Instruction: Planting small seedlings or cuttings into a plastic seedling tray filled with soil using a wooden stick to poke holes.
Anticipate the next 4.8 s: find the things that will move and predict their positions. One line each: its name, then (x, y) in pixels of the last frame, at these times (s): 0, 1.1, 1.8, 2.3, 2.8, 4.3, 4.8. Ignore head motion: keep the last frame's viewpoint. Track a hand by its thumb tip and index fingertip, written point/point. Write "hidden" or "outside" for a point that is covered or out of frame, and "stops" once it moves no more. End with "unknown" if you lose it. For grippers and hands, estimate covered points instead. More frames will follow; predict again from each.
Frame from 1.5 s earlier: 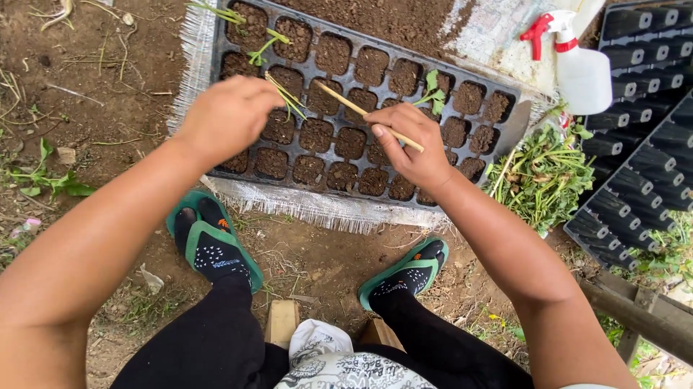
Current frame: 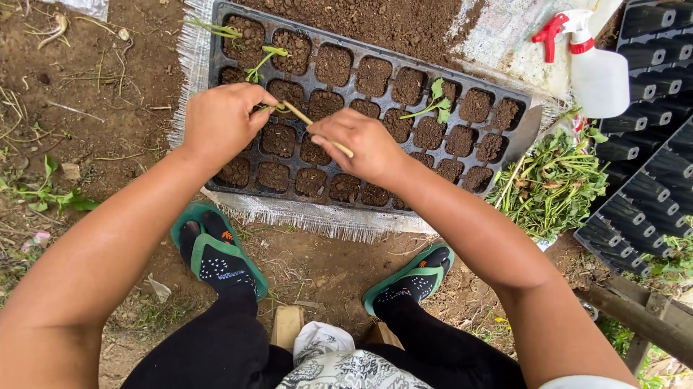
thin wooden stick: (317, 129) (331, 139) (353, 131) (625, 216) (682, 189) (258, 164) (264, 165)
thin forked stem cutting: (271, 107) (285, 98) stops
leafy green cutting: (432, 105) (432, 105) (432, 105) (448, 108) (450, 105) (229, 137) (238, 133)
left hand: (268, 109)/(272, 102) (275, 102)/(280, 97) (277, 109)/(275, 82) (418, 130)/(421, 133) (428, 108)/(428, 110) (217, 150)/(211, 141) (224, 144)/(220, 138)
right hand: (317, 138)/(311, 134) (325, 145)/(324, 143) (356, 147)/(346, 136) (632, 226)/(616, 218) (669, 201)/(676, 192) (255, 172)/(250, 168) (260, 173)/(253, 167)

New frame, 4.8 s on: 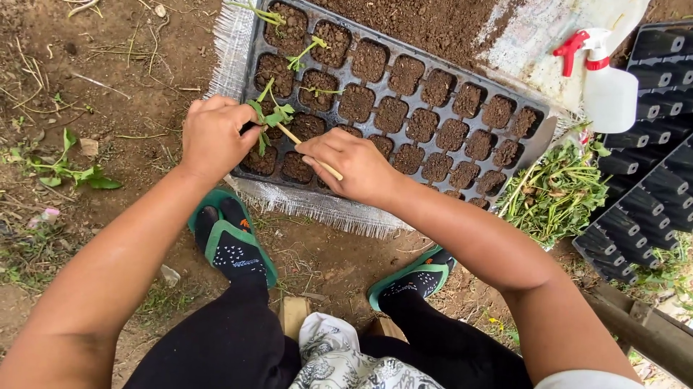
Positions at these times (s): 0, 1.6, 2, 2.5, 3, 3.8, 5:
thin wooden stick: (310, 151) (490, 142) (627, 200) (559, 196) (593, 209) (402, 196) (289, 197)
leafy green cutting: (270, 119) (253, 115) stops
long leafy green cutting: hidden hidden hidden hidden hidden (270, 183) (259, 160)
left hand: (254, 129)/(252, 122) (227, 136)/(230, 124) unknown
right hand: (306, 159)/(298, 152) (503, 161)/(492, 158) (618, 215)/(614, 205) (544, 215)/(547, 203) (554, 222)/(580, 215) (408, 223)/(396, 206) (289, 210)/(287, 201)

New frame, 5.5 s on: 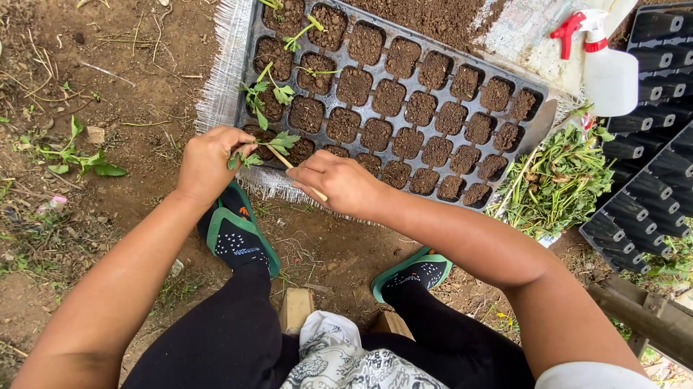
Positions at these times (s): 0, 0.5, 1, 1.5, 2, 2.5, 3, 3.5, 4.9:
thin wooden stick: (296, 172) (288, 188) (296, 178) (300, 163) (321, 162) (649, 215) (552, 175) (649, 182) (427, 62)
left hand: (252, 145)/(251, 140) (251, 145)/(249, 138) (247, 146)/(248, 141) (245, 147)/(246, 143) (246, 149)/(247, 137) (229, 136)/(238, 122) (307, 152)/(317, 152) (382, 175)/(391, 168) (363, 41)/(364, 29)
right hand: (295, 182)/(292, 175) (291, 198)/(286, 192) (296, 188)/(295, 185) (295, 169)/(295, 164) (324, 174)/(314, 167) (630, 224)/(623, 216) (529, 198)/(531, 190) (606, 194)/(634, 189) (422, 71)/(416, 61)

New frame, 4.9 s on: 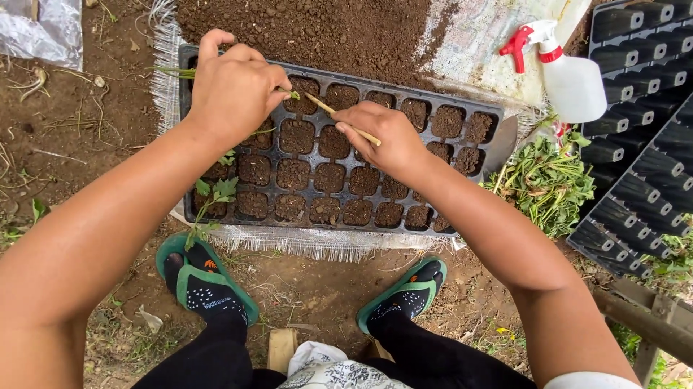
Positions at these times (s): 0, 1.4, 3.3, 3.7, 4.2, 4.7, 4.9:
thin wooden stick: (342, 119) (344, 130) (537, 221) (536, 220) (539, 234) (378, 194) (363, 210)
small leafy cutting: hidden hidden hidden hidden (488, 226) (352, 221) (277, 156)
left hand: (287, 98)/(284, 88) (291, 78)/(291, 88) outside outside (385, 320)/(398, 310) (335, 245)/(343, 242) (267, 167)/(275, 162)
right hand: (338, 129)/(333, 119) (340, 139)/(336, 133) (524, 254)/(518, 241) (523, 249)/(517, 242) (513, 242)/(528, 233) (362, 245)/(362, 215) (356, 213)/(346, 200)

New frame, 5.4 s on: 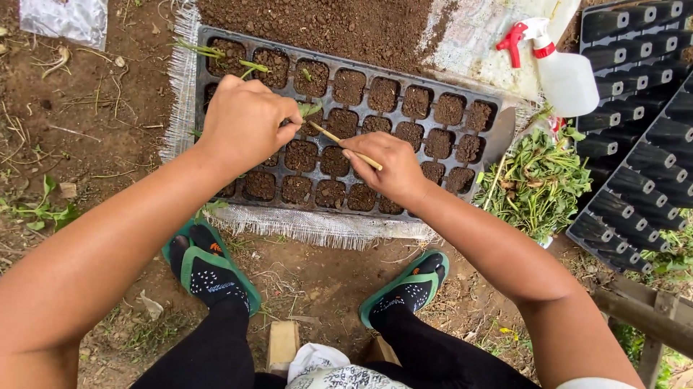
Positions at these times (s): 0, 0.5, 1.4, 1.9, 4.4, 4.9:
thin wooden stick: (344, 145) (300, 167) (302, 174) (294, 178) (587, 213) (615, 199)
small leafy cutting: (306, 112) (249, 143) (263, 144) (265, 145) (271, 147) (271, 147)
left hand: (291, 121)/(293, 124) (239, 161)/(237, 159) (250, 151)/(246, 156) (252, 152)/(244, 158) (250, 354)/(298, 322) (295, 304)/(317, 273)
right hand: (348, 151)/(341, 147) (303, 177)/(298, 170) (304, 183)/(301, 179) (298, 188)/(293, 183) (553, 236)/(564, 220) (573, 219)/(594, 204)

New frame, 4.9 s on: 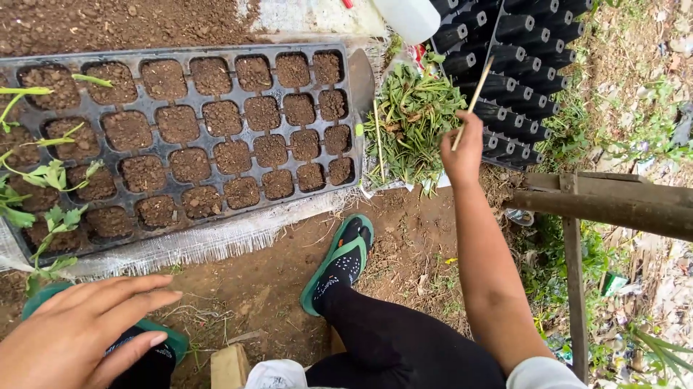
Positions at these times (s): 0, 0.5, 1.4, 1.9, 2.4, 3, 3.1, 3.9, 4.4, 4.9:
thin wooden stick: (472, 104) (405, 128) (385, 88) (230, 128) (148, 240) (111, 243) (109, 238) (116, 239) (105, 249) (107, 252)
green stem cutting: hidden hidden (331, 123) (175, 214) (54, 240) (78, 234) (81, 232) hidden hidden hidden
left hand: (160, 337)/(182, 292) (158, 329)/(175, 285) (201, 253)/(199, 205) (161, 215)/(169, 207) (37, 251)/(47, 247) (59, 243)/(62, 245) (63, 238)/(67, 242) (77, 238)/(80, 241) stops
right hand: (448, 137)/(457, 116) (391, 160)/(396, 144) (363, 141)/(381, 130) (249, 181)/(228, 157) (165, 255)/(153, 247) (116, 255)/(120, 248) (117, 252)/(121, 245) (123, 249)/(125, 245) (107, 262)/(119, 256) (106, 266)/(120, 258)

